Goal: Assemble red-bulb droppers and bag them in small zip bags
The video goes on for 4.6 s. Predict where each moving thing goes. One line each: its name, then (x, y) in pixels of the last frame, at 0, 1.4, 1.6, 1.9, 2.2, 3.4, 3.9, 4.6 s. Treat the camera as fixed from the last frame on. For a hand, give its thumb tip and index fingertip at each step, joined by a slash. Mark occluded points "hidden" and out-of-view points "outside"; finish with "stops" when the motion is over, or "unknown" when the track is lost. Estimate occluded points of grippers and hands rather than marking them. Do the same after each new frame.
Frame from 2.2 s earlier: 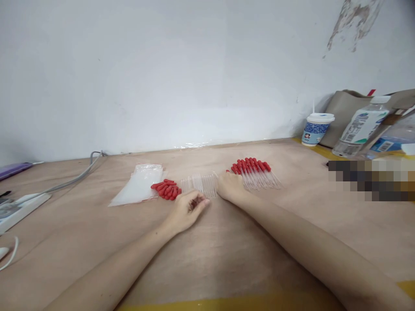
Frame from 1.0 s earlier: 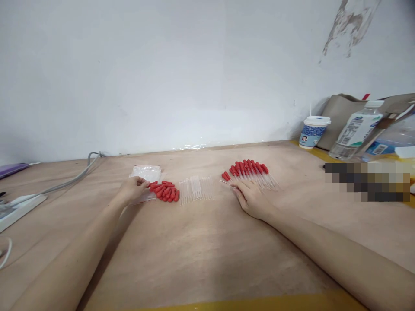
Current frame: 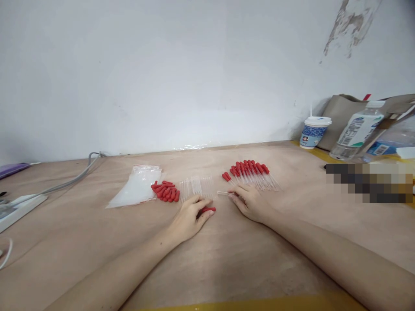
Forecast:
red rubber bulb: (209, 210) (205, 206) (205, 206) (204, 203) (205, 207) (229, 166) (230, 170) hidden
clear glass dropper tube: (226, 194) (220, 205) (219, 204) (219, 201) (220, 204) (236, 178) (236, 182) hidden
assembled red-bulb dropper: (230, 183) (230, 183) (230, 183) (230, 183) (230, 183) (230, 183) (226, 185) (221, 187)
assembled red-bulb dropper: (232, 182) (232, 182) (232, 182) (232, 182) (232, 182) (232, 182) (228, 183) (223, 185)
right hand: (232, 196)/(228, 195) (225, 204)/(222, 207) (222, 203)/(221, 208) (226, 202)/(223, 203) (225, 205)/(224, 208) (233, 174)/(238, 180) (232, 176)/(238, 180) (223, 186)/(230, 186)

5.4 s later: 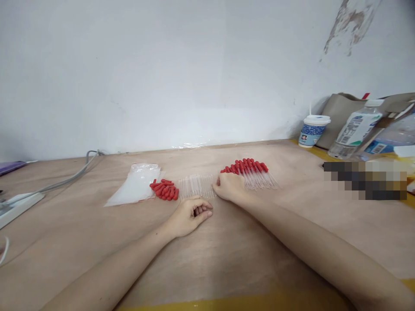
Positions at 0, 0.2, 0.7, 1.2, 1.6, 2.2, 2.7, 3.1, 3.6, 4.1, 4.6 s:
red rubber bulb: hidden hidden (153, 185) (153, 187) (164, 164) (203, 201) (206, 205) (205, 206) (203, 204) (204, 208) (204, 209)
clear glass dropper tube: hidden (213, 183) (216, 182) (220, 195) (220, 189) (217, 200) (217, 204) (218, 204) (218, 202) (218, 207) (217, 207)
left hand: (211, 212)/(213, 211) (211, 212)/(213, 211) (153, 172)/(152, 174) (153, 181)/(149, 186) (165, 169)/(164, 167) (208, 204)/(209, 204) (208, 207)/(212, 207) (209, 207)/(213, 206) (209, 208)/(212, 203) (211, 212)/(212, 210) (210, 211)/(213, 208)
right hand: (215, 182)/(220, 184) (215, 183)/(218, 182) (224, 187)/(223, 187) (230, 196)/(225, 196) (232, 195)/(223, 190) (226, 203)/(223, 203) (224, 205)/(219, 207) (227, 204)/(224, 207) (227, 203)/(224, 204) (223, 205)/(221, 209) (220, 205)/(223, 213)

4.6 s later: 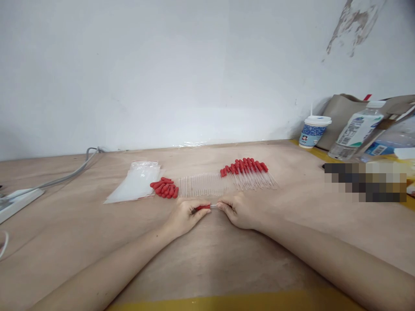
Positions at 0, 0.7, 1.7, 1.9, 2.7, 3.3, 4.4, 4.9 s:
red rubber bulb: (204, 207) (228, 165) hidden hidden hidden hidden hidden hidden
clear glass dropper tube: (217, 206) (233, 177) hidden hidden hidden hidden hidden hidden
red rubber bulb: hidden hidden hidden (165, 181) (165, 180) (174, 161) (204, 201) (204, 202)
clear glass dropper tube: hidden hidden hidden (218, 183) (222, 190) (223, 193) (216, 202) (219, 200)
left hand: (209, 209)/(213, 207) (204, 206)/(206, 208) (205, 208)/(197, 212) (205, 208)/(198, 212) (165, 176)/(165, 176) (173, 165)/(173, 163) (208, 204)/(211, 208) (209, 207)/(211, 199)
right hand: (220, 204)/(222, 212) (233, 172)/(235, 178) (223, 182)/(226, 184) (221, 183)/(225, 186) (231, 197)/(223, 193) (232, 196)/(227, 197) (223, 204)/(222, 208) (226, 202)/(223, 202)

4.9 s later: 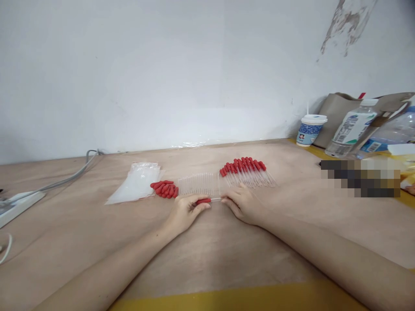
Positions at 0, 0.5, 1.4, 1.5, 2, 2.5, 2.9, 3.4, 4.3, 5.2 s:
red rubber bulb: (204, 201) (203, 205) (225, 164) (230, 158) (228, 166) hidden hidden hidden hidden hidden
clear glass dropper tube: (218, 199) (217, 202) (234, 174) (238, 169) (235, 177) hidden hidden hidden hidden hidden
red rubber bulb: hidden hidden hidden hidden hidden (169, 182) (169, 182) (170, 183) (205, 197) (204, 205)
clear glass dropper tube: hidden hidden hidden hidden hidden (218, 182) (219, 180) (219, 193) (220, 195) (217, 203)
left hand: (209, 205)/(211, 198) (210, 209)/(210, 203) (208, 207)/(210, 202) (208, 208)/(211, 206) (208, 208)/(211, 207) (208, 208)/(212, 208) (173, 173)/(172, 175) (171, 182)/(170, 182) (204, 199)/(207, 191) (208, 206)/(211, 208)
right hand: (225, 200)/(222, 201) (223, 200)/(222, 204) (236, 175)/(236, 180) (237, 169)/(239, 176) (233, 171)/(238, 177) (220, 181)/(222, 182) (227, 184)/(228, 186) (229, 195)/(223, 191) (229, 197)/(227, 198) (225, 202)/(224, 206)

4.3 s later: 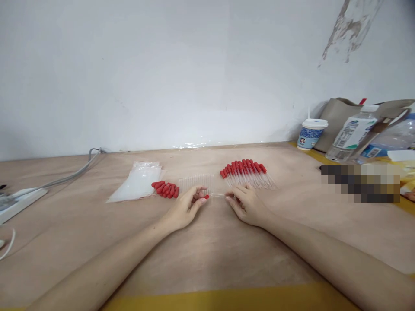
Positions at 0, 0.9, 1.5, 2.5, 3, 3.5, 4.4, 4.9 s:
red rubber bulb: (206, 197) (205, 206) (203, 204) (210, 197) (230, 167) hidden hidden hidden
clear glass dropper tube: (220, 196) (218, 204) (218, 202) (223, 199) (236, 178) hidden hidden hidden
left hand: (205, 199)/(207, 191) (208, 206)/(211, 208) (209, 206)/(210, 204) (206, 205)/(207, 193) (206, 207)/(209, 206) (207, 207)/(209, 206) (181, 184)/(177, 187) (169, 180)/(162, 184)
right hand: (229, 199)/(227, 199) (225, 203)/(224, 207) (226, 202)/(224, 204) (227, 196)/(229, 202) (234, 173)/(236, 178) (219, 179)/(224, 183) (230, 190)/(227, 188) (234, 193)/(227, 186)

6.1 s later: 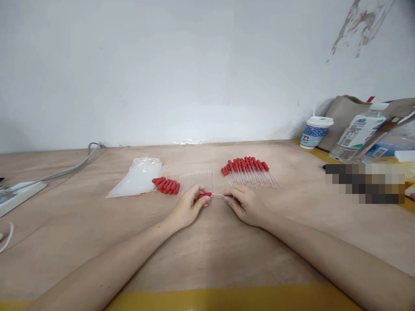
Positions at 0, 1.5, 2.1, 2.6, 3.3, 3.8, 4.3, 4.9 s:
red rubber bulb: (205, 195) (205, 198) (205, 201) (222, 165) (220, 171) stops
clear glass dropper tube: (220, 195) (219, 197) (219, 201) (231, 175) (227, 183) stops
clear glass dropper tube: hidden hidden hidden hidden hidden (214, 180) (217, 180) (224, 187)
left hand: (210, 196)/(209, 195) (212, 202)/(211, 201) (212, 205)/(212, 201) (208, 203)/(208, 194) (208, 204)/(209, 201) (208, 205)/(210, 201) (178, 178)/(174, 184) (158, 175)/(153, 180)
right hand: (228, 197)/(223, 198) (229, 196)/(226, 200) (224, 200)/(223, 206) (233, 179)/(235, 187) (227, 171)/(234, 175) (216, 178)/(219, 180) (223, 182)/(223, 183) (233, 191)/(227, 187)

